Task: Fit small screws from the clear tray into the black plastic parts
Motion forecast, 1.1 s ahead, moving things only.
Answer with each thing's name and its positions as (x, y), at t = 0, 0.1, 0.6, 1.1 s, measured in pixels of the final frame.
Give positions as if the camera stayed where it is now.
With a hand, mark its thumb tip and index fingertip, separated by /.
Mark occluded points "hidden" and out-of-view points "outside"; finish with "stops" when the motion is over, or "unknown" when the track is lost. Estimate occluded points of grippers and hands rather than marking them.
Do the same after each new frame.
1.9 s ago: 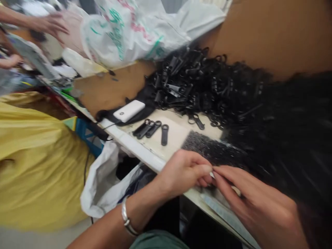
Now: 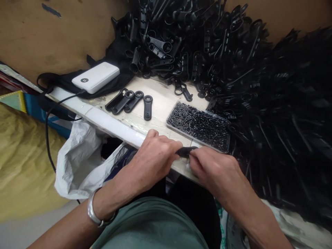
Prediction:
left hand: (177, 155)/(178, 155) (177, 154)/(178, 157) (169, 156)/(182, 162) (174, 156)/(182, 162)
right hand: (197, 159)/(196, 167) (196, 158)/(195, 166) (195, 153)/(198, 165) (195, 152)/(199, 165)

